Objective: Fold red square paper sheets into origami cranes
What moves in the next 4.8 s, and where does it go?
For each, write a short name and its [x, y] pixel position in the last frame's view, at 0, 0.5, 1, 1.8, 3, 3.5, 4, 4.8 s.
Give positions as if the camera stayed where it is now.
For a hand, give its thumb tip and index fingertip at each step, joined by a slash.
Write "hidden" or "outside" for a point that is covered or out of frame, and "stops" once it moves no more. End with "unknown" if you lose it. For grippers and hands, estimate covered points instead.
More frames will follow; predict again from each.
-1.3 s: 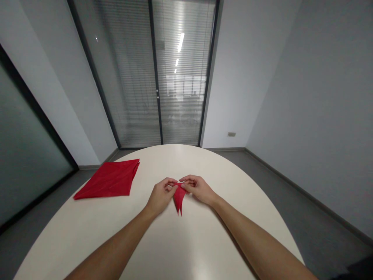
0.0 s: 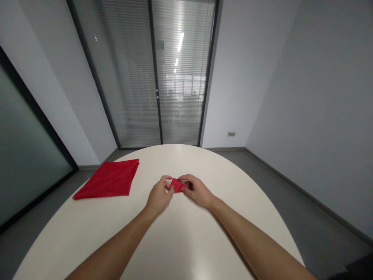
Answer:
left hand: [173, 186]/[173, 178] [176, 185]/[177, 184] [176, 183]/[176, 186] [177, 184]/[176, 185] [177, 187]/[175, 183] [177, 186]/[174, 183] [176, 184]/[174, 177] [174, 184]/[177, 180]
right hand: [184, 189]/[178, 181] [185, 186]/[177, 179] [183, 181]/[185, 168] [181, 185]/[182, 182] [183, 186]/[182, 184] [180, 185]/[182, 181] [180, 184]/[181, 179] [181, 183]/[179, 180]

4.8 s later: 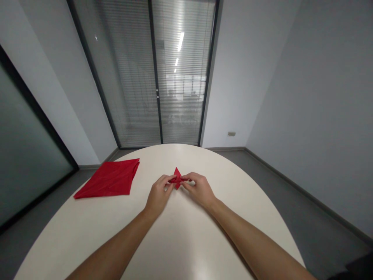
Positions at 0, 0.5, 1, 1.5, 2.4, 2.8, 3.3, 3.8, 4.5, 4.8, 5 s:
red origami crane: [177, 179] [178, 179] [178, 181] [181, 180] [180, 185] [182, 189] stops
left hand: [174, 184]/[178, 179] [172, 182]/[177, 180] [175, 183]/[176, 179] [175, 183]/[174, 177] [175, 185]/[175, 178] [177, 188]/[179, 186] [175, 188]/[178, 187] [176, 188]/[179, 187] stops
right hand: [181, 182]/[179, 180] [181, 182]/[179, 181] [180, 181]/[181, 180] [183, 179]/[183, 179] [182, 181]/[180, 183] [187, 175]/[185, 171] [186, 177]/[184, 178] [186, 178]/[185, 175] [185, 180]/[183, 180] [184, 180]/[184, 172] [185, 180]/[184, 176]

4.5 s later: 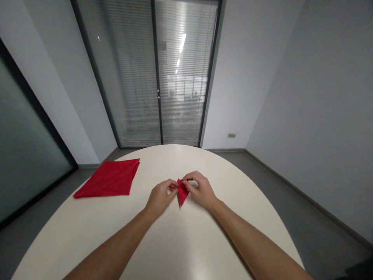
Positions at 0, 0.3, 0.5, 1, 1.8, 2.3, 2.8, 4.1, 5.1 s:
red origami crane: [182, 191] [182, 188] [182, 189] [181, 190] [179, 190] [179, 187] [180, 184] [207, 163] [205, 161]
right hand: [185, 181]/[183, 182] [185, 181]/[184, 173] [185, 181]/[184, 177] [183, 184]/[183, 181] [183, 184]/[183, 180] [181, 191]/[181, 176] [181, 189]/[183, 179] [209, 170]/[207, 169] [207, 168]/[209, 169]

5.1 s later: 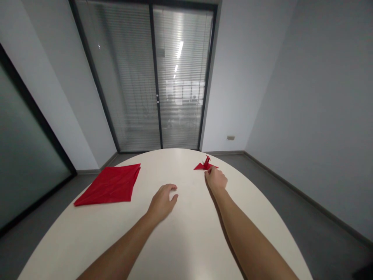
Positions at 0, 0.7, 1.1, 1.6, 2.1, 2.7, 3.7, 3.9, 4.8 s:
red square paper sheet: [112, 184] [112, 184] [112, 184] [112, 184] [112, 184] [111, 183] [180, 204] [187, 207] [186, 203]
left hand: [174, 195]/[177, 189] [174, 194]/[177, 189] [174, 194]/[177, 189] [174, 192]/[177, 188] [155, 186]/[155, 180] [146, 183]/[135, 170] [184, 210]/[183, 193] [188, 217]/[191, 198] [181, 202]/[182, 190]
right hand: [208, 172]/[210, 172] [200, 173]/[202, 171] [199, 170]/[204, 168] [203, 172]/[207, 171] [202, 182]/[207, 175] [205, 183]/[206, 178] [192, 179]/[189, 173] [176, 196]/[176, 187] [182, 194]/[185, 182]

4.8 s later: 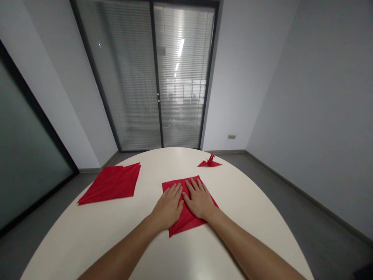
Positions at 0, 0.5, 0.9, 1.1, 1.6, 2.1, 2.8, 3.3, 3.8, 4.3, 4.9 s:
red square paper sheet: [187, 201] [186, 202] [186, 201] [187, 201] [187, 201] [186, 200] [183, 197] [184, 193] [184, 192] stops
left hand: [182, 201]/[183, 189] [182, 202]/[182, 188] [174, 197]/[174, 184] [176, 199]/[181, 186] [177, 199]/[179, 186] [177, 199]/[183, 191] [174, 198]/[176, 185] [182, 214]/[185, 194] [182, 214]/[184, 195] [181, 209]/[183, 196] [177, 205]/[180, 204]
right hand: [183, 193]/[186, 181] [185, 191]/[187, 180] [181, 195]/[185, 181] [182, 194]/[186, 181] [193, 186]/[193, 175] [181, 198]/[181, 184] [183, 198]/[181, 185] [182, 202]/[182, 185] [181, 210]/[180, 187] [186, 217]/[181, 189] [190, 214]/[182, 191]

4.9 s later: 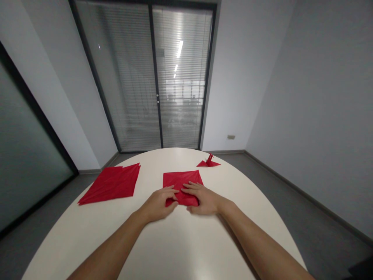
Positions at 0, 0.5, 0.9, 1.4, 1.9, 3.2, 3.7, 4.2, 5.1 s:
left hand: [176, 203]/[179, 202] [174, 205]/[181, 191] [169, 185]/[171, 189] [164, 183]/[162, 173] [173, 192]/[181, 183] [180, 198]/[177, 186] [182, 200]/[184, 188] [179, 197]/[180, 187] [177, 197]/[182, 191]
right hand: [189, 212]/[181, 189] [190, 190]/[188, 191] [192, 188]/[188, 182] [194, 180]/[192, 177] [193, 181]/[194, 169] [181, 196]/[185, 181] [182, 196]/[185, 181] [180, 204]/[183, 187] [184, 209]/[183, 190]

